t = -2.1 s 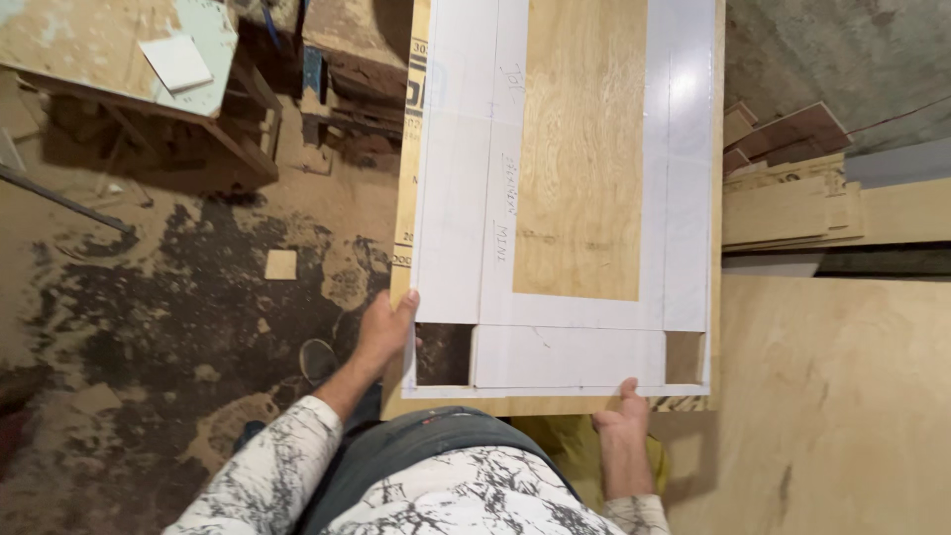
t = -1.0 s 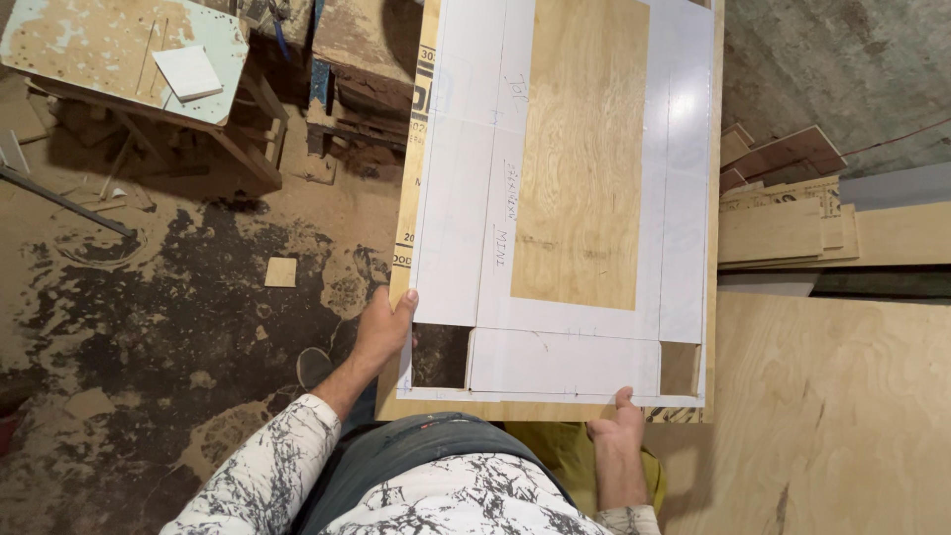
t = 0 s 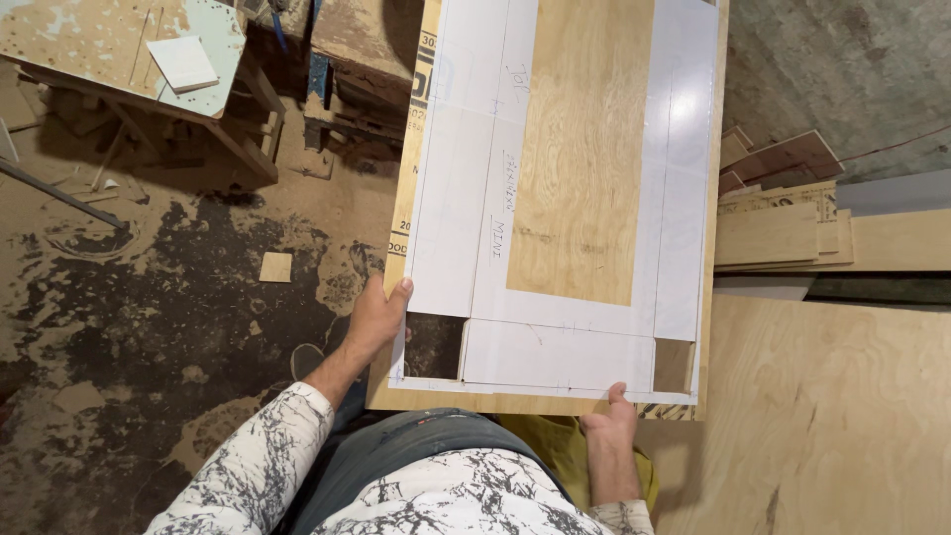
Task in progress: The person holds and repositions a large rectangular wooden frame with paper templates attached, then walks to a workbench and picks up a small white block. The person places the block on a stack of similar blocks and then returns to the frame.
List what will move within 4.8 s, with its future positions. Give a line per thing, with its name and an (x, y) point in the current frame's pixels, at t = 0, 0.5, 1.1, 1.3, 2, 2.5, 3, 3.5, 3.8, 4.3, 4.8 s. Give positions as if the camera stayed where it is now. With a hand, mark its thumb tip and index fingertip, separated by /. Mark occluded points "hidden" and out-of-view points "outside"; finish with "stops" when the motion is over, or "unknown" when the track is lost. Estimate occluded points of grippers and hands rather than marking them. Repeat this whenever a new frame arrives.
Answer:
plywood panel with white paper templates: (582, 140) (584, 133) (584, 126) (584, 124) (589, 116) (588, 111) (587, 105) (589, 99) (589, 94) stops
left hand: (408, 280)/(396, 293) (410, 273)/(399, 286) (411, 265)/(400, 278) (413, 263)/(401, 275) (418, 254)/(407, 267) (420, 249)/(408, 261) (420, 241)/(410, 253) (423, 235)/(410, 246) (423, 227)/(411, 240) (421, 217)/(408, 232) (420, 221)/(407, 230)
right hand: (622, 379)/(608, 384) (623, 374)/(612, 372) (624, 368)/(611, 367) (626, 366)/(612, 365) (628, 358)/(616, 360) (630, 348)/(618, 346) (629, 345)/(619, 346) (632, 338)/(622, 337) (630, 333)/(619, 336) (629, 328)/(620, 329) (629, 329)/(621, 328)

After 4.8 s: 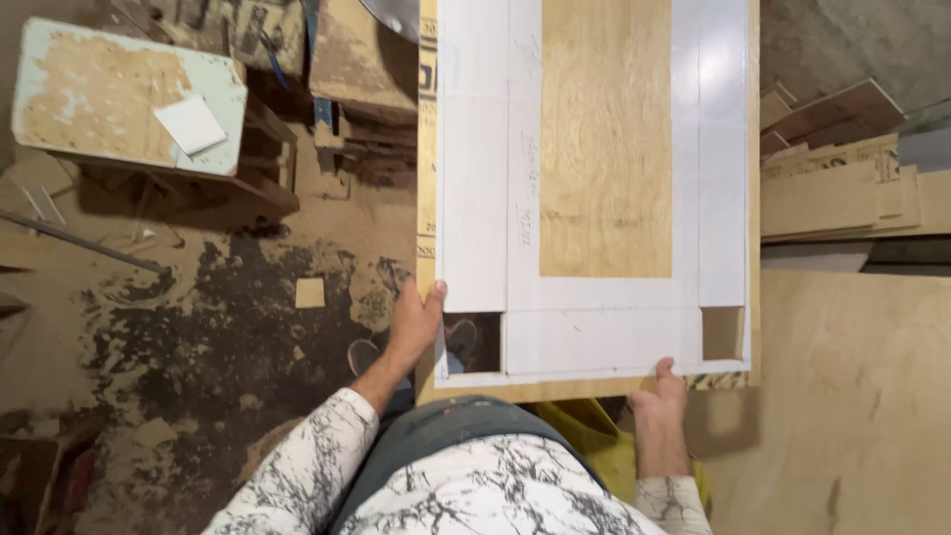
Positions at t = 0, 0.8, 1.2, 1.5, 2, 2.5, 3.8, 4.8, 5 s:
plywood panel with white paper templates: (606, 113) (605, 102) (607, 95) (606, 92) (605, 83) (607, 77) (608, 62) (607, 45) (611, 48)
left hand: (441, 284)/(429, 289) (439, 265)/(426, 277) (440, 259)/(428, 273) (439, 254)/(426, 267) (438, 248)/(425, 259) (441, 242)/(427, 255) (445, 225)/(432, 237) (446, 207)/(434, 219) (445, 206)/(433, 218)
right hand: (669, 355)/(660, 351) (666, 345)/(655, 346) (667, 342)/(656, 339) (666, 339)/(654, 335) (666, 334)/(654, 337) (668, 326)/(655, 329) (670, 309)/(657, 314) (671, 292)/(660, 299) (672, 293)/(662, 299)

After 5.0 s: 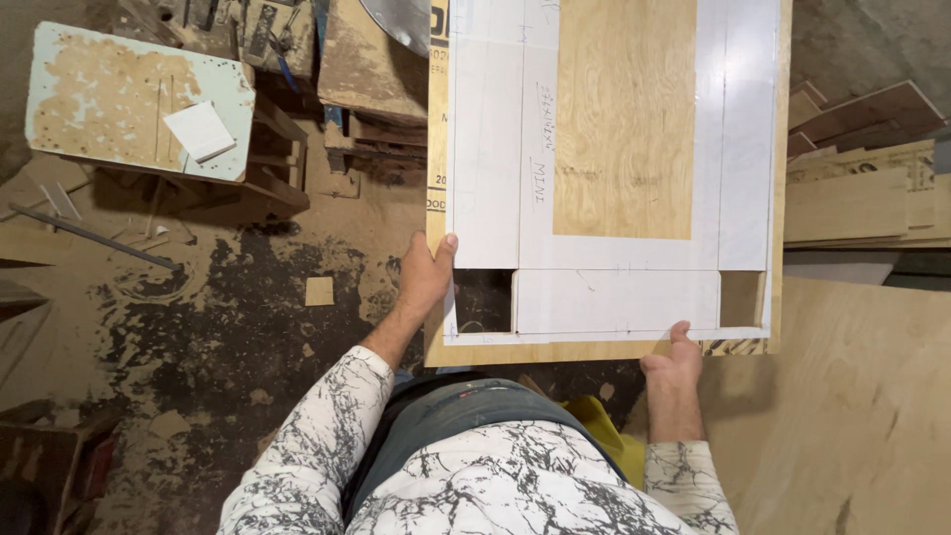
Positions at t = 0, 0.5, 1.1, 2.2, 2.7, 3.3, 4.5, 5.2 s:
plywood panel with white paper templates: (627, 68) (626, 53) (625, 45) (623, 26) (624, 14) (624, 6) (628, 22) (634, 119)
left hand: (451, 235)/(438, 246) (451, 228)/(437, 240) (448, 218)/(435, 231) (447, 200)/(436, 212) (451, 192)/(437, 207) (452, 181)/(439, 197) (447, 192)/(436, 201) (455, 299)/(440, 304)
right hand: (684, 318)/(673, 321) (683, 313)/(671, 316) (681, 309)/(670, 312) (682, 293)/(669, 296) (685, 281)/(672, 284) (685, 273)/(669, 279) (697, 284)/(670, 274) (793, 385)/(760, 369)

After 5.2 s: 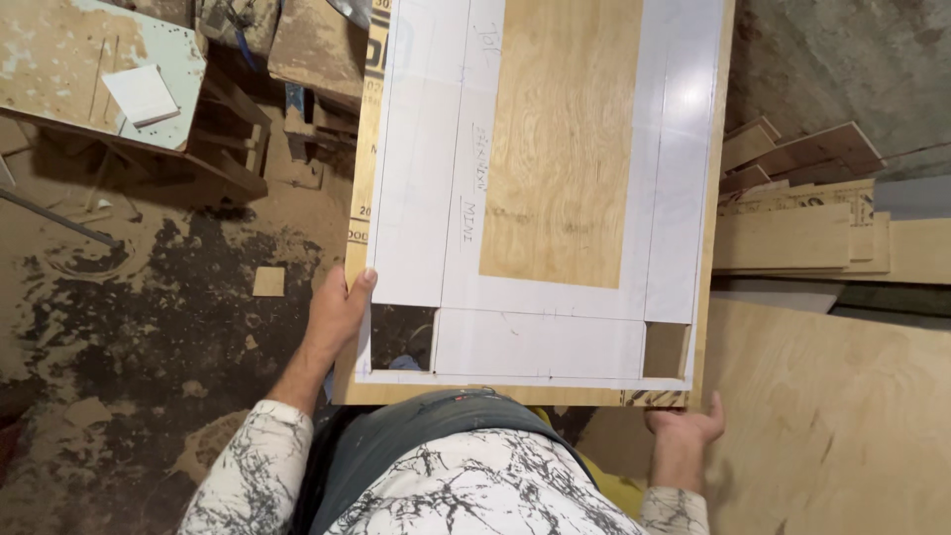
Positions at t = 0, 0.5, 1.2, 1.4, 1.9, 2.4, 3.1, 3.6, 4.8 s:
plywood panel with white paper templates: (568, 107) (552, 175) (510, 249) (501, 251) (464, 265) (423, 248) (332, 267) (166, 188) (110, 23)
left hand: (371, 272)/(359, 278) (352, 333)/(342, 336) (275, 388)/(264, 385) (258, 385)/(247, 383) (176, 393)/(167, 393) (110, 522)/(79, 527) outside outside outside/(29, 221)
right hand: (716, 388)/(689, 374) (694, 441)/(672, 415) (616, 530)/(599, 503) (598, 534)/(583, 510) outside outside outside (563, 226)/(574, 231) (466, 212)/(443, 225)

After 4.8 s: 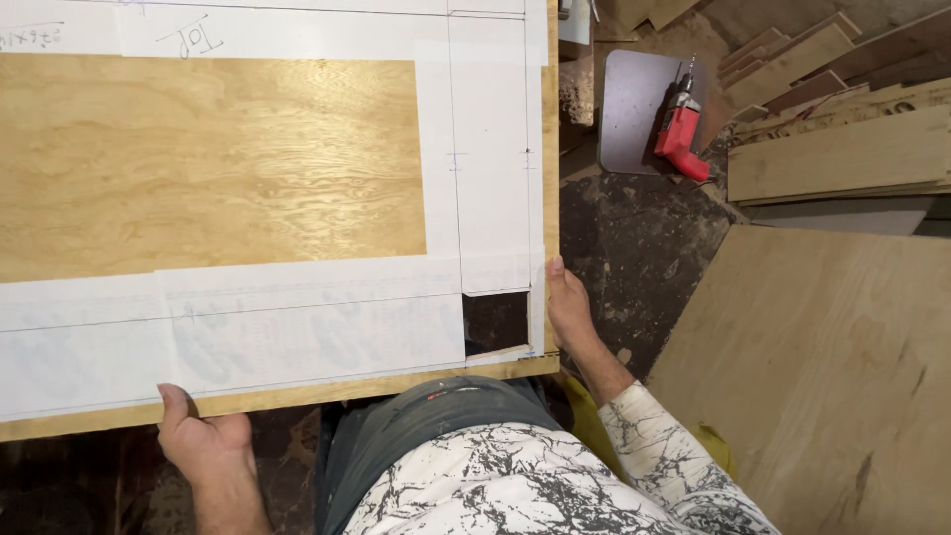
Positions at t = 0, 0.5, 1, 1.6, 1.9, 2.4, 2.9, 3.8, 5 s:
left hand: (155, 388)/(171, 363) (171, 383)/(173, 368) (175, 385)/(172, 371) (174, 381)/(172, 367) (173, 380)/(176, 368) (165, 375)/(178, 365) (163, 368)/(163, 371) stops
right hand: (557, 260)/(530, 267) (557, 259)/(531, 271) (558, 258)/(533, 270) (558, 260)/(533, 271) (559, 258)/(533, 269) (556, 257)/(532, 271) (543, 245)/(581, 194) (496, 72)/(499, 8) (499, 76)/(503, 10)

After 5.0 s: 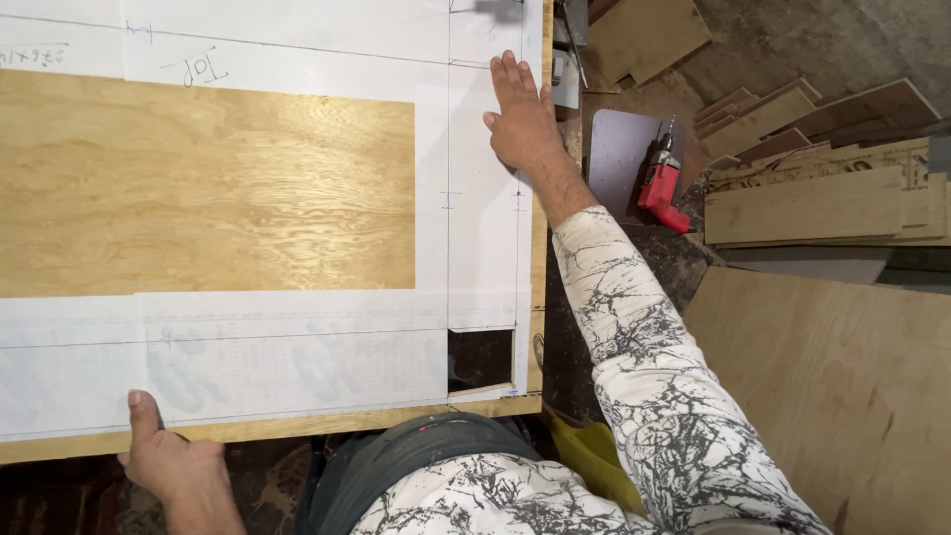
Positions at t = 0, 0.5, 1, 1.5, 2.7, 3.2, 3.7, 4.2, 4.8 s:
plywood panel with white paper templates: (181, 186) (184, 184) (184, 189) (187, 183) (186, 181) (186, 175) (177, 171) stops
left hand: (138, 395)/(137, 393) (143, 396)/(149, 390) (154, 396)/(158, 392) (158, 393)/(163, 387) (162, 387)/(170, 376) (155, 385)/(166, 371) (151, 376)/(166, 363) stops
right hand: (493, 118)/(498, 59) (495, 110)/(499, 50) (497, 108)/(500, 48) (498, 103)/(501, 43) (495, 93)/(499, 35) (536, 340)/(551, 305) (538, 345)/(551, 313) stops

